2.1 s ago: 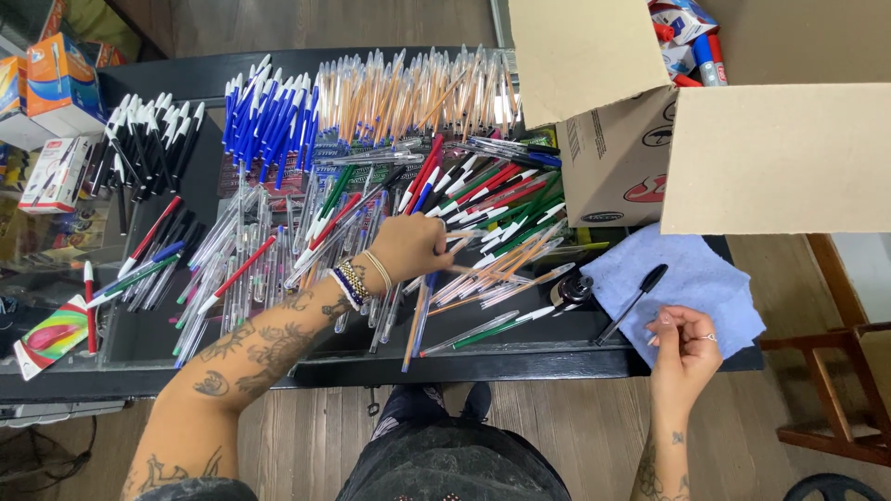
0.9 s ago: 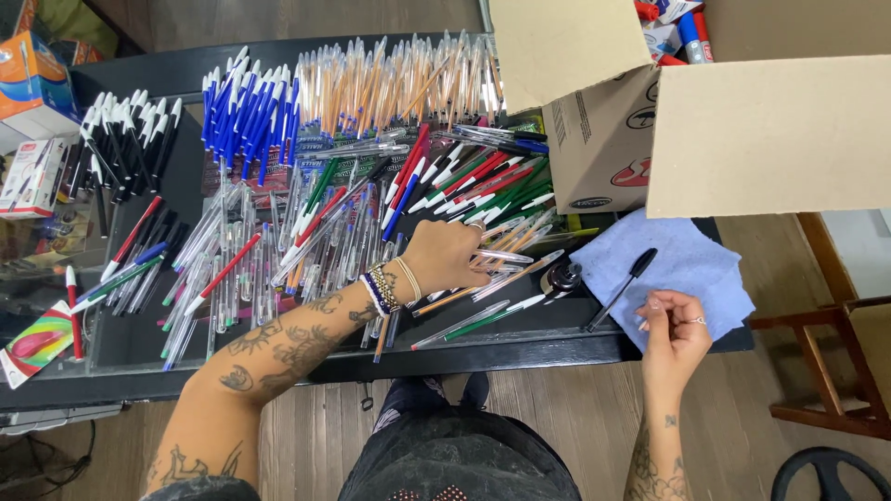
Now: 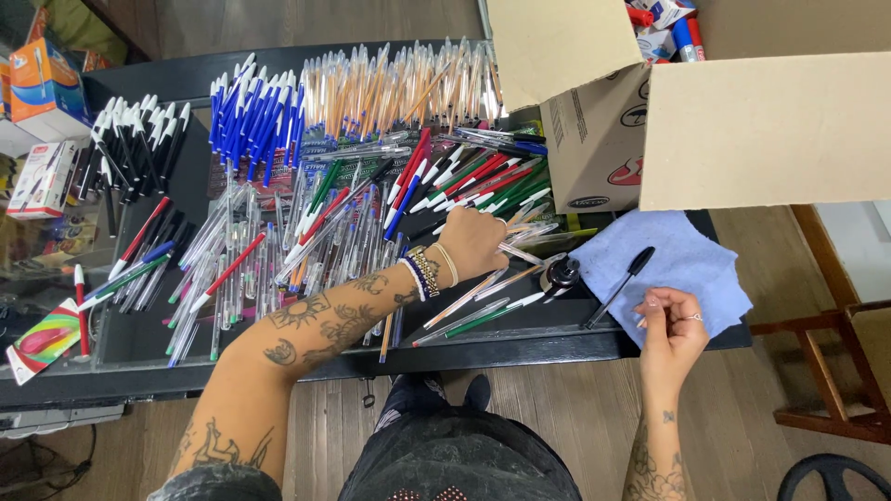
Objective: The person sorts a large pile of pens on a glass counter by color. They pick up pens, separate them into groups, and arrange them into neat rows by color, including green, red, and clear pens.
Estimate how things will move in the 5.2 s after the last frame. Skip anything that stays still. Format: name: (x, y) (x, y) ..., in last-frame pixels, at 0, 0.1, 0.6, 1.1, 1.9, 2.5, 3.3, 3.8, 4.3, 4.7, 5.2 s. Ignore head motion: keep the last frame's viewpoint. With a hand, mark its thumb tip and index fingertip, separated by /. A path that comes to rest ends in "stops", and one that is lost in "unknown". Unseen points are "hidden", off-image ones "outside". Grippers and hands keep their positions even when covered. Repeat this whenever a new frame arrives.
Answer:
bunch of orange pens: (504, 239) (503, 237) (445, 168) (402, 157) (389, 203) (434, 240) (441, 260) (414, 267) (449, 274) (423, 189) (433, 76)
orange pen with clear cap: (466, 295) (466, 295) (466, 295) (466, 295) (466, 295) (466, 295) (483, 289) (448, 288) (462, 273) hidden hidden
left hand: (498, 258)/(488, 245) (497, 255)/(485, 245) (451, 184)/(442, 217) (417, 155)/(419, 156) (441, 210)/(438, 198) (436, 256)/(415, 257) (449, 284)/(429, 283) (436, 266)/(449, 263) (466, 261)/(481, 258) (443, 191)/(456, 176) (430, 88)/(428, 81)
right hand: (652, 295)/(651, 293) (652, 295)/(650, 293) (663, 300)/(667, 294) (520, 278)/(509, 246) (487, 273)/(467, 244) (565, 348)/(561, 337) (518, 287)/(499, 268) (479, 304)/(454, 302) (486, 277)/(465, 268) (523, 340)/(513, 324) (639, 372)/(651, 354)

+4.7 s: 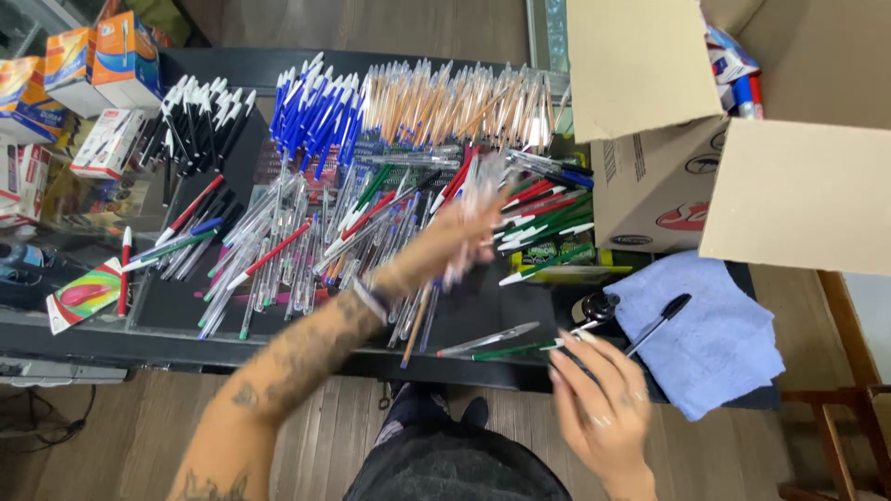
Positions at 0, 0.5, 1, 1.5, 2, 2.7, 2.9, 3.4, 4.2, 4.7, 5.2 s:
bunch of orange pens: (476, 206) (490, 99) (495, 105) (491, 107) hidden hidden hidden hidden hidden hidden hidden
orange pen with clear cap: (416, 327) (416, 327) (416, 327) (416, 327) (416, 327) (418, 310) (389, 321) (351, 95) hidden hidden hidden
orange pen with clear cap: hidden hidden hidden hidden hidden hidden hidden hidden (325, 264) (354, 267) (355, 265)
left hand: (498, 211)/(508, 198) (485, 110)/(484, 103) (521, 111)/(484, 80) (516, 105)/(480, 85) (427, 187)/(420, 169) (405, 357)/(395, 362) (369, 363)/(360, 363) (382, 115)/(361, 113) (312, 265)/(319, 253) (353, 255)/(338, 258) (359, 261)/(344, 256)
right hand: (561, 369)/(554, 352) (657, 421)/(671, 405) (651, 408)/(663, 401) (649, 388)/(668, 379) (642, 376)/(665, 363) (587, 357)/(606, 343) (542, 350)/(557, 332) (475, 356)/(483, 328) (383, 246)/(363, 236) (376, 240)/(368, 236) (378, 231)/(379, 231)

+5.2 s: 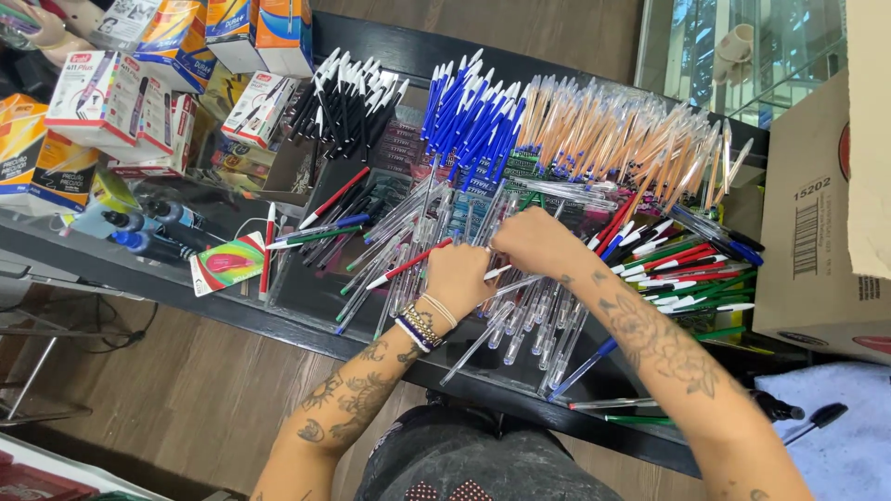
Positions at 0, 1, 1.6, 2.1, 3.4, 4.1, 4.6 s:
orange pen with clear cap: (490, 285) (508, 237) (541, 102) hidden hidden hidden hidden
bunch of black pens with white caps: hidden hidden hidden hidden (654, 235) (649, 265) (681, 329)
left hand: (493, 282)/(477, 272) (511, 273)/(502, 263) (537, 121)/(532, 82) (620, 155)/(637, 144) (645, 246)/(644, 227) (643, 276)/(619, 284) (601, 308)/(615, 301)
right hand: (514, 253)/(515, 253) (529, 240)/(534, 233) (589, 426)/(590, 408) (641, 456)/(643, 439) outside/(787, 494) (701, 383)/(702, 355) (721, 333)/(751, 305)

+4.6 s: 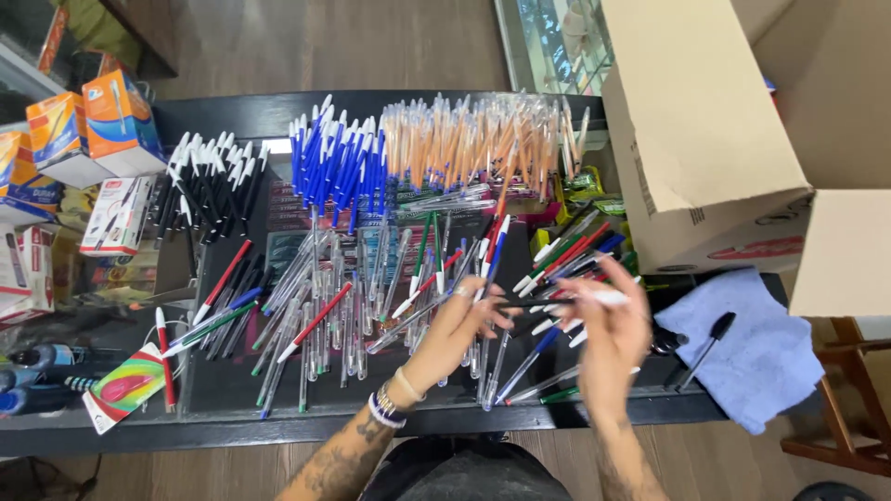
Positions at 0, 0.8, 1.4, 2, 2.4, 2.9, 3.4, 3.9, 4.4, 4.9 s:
bunch of black pens with white caps: (557, 299) (450, 328) (445, 352) (461, 379) (224, 260) (185, 199) (171, 194) hidden hidden hidden
blue pen with white cap: (496, 255) (496, 255) (496, 255) (496, 255) (496, 255) (496, 255) (493, 255) (478, 256) (281, 167) (282, 163)
left hand: (487, 303)/(500, 292) (445, 347)/(459, 325) (449, 352)/(473, 345) (449, 399)/(487, 360) (227, 301)/(258, 224) (196, 174)/(183, 171) (211, 166)/(197, 191) (382, 313)/(411, 304) (310, 198)/(297, 208) (273, 182)/(248, 172)
right hand: (586, 291)/(604, 257) (579, 245)/(562, 237) (514, 260)/(504, 263) (468, 402)/(465, 394) (491, 283)/(504, 256) (503, 272)/(523, 245) (497, 268)/(520, 248) (475, 273)/(499, 239) (436, 343)/(456, 313) (569, 415)/(576, 407)

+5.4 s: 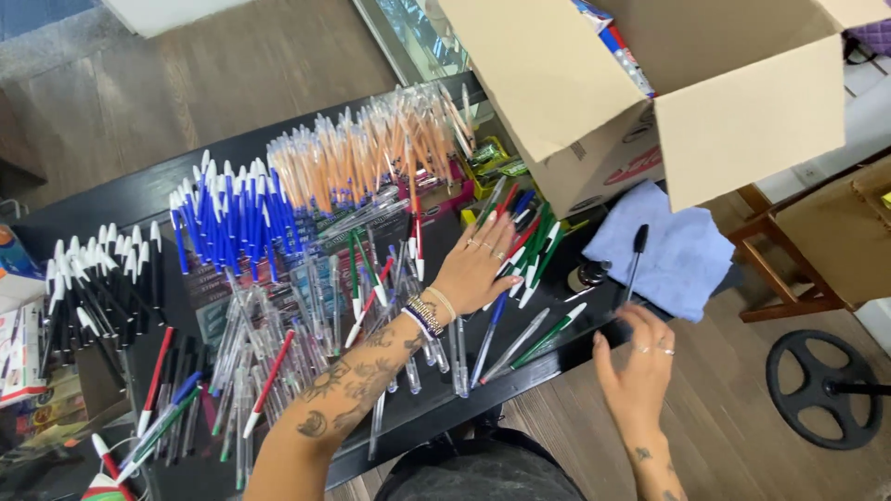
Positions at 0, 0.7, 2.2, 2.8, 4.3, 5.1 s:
bunch of black pens with white caps: hidden (492, 202) (532, 266) (574, 259) (350, 339) (49, 321)
left hand: (521, 277)/(512, 226) (471, 219)/(489, 210) (497, 285)/(475, 276) (543, 264)/(522, 268) (365, 351)/(383, 345) (97, 306)/(62, 289)
right hand: (604, 334)/(618, 316) (600, 316)/(610, 287) (647, 252)/(655, 249) (653, 253)/(656, 252) (673, 304)/(686, 298) (565, 342)/(572, 338)

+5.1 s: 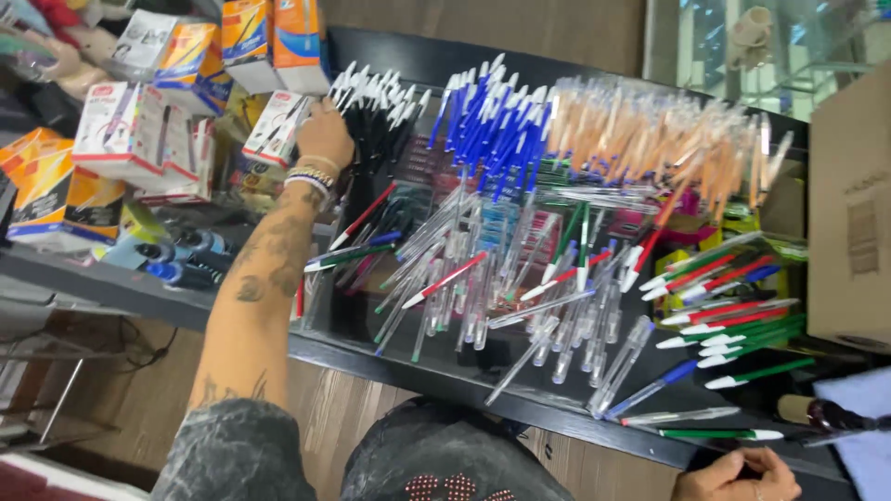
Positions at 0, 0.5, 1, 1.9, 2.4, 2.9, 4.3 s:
pair of green pens with white caps: (572, 244) (572, 244) (572, 244) (568, 253) (556, 255) (553, 248) (556, 281)
left hand: (341, 131)/(329, 103) (341, 148)/(321, 114) (384, 261)/(384, 236) (573, 229)/(587, 235) (562, 234)/(573, 239) (558, 220)/(573, 236) (579, 296)/(599, 294)
right hand: (734, 456)/(746, 458) (725, 452)/(749, 449) (726, 455)/(749, 451) (725, 450)/(748, 440) (727, 447)/(738, 443) (729, 452)/(741, 444) (630, 301)/(634, 302)

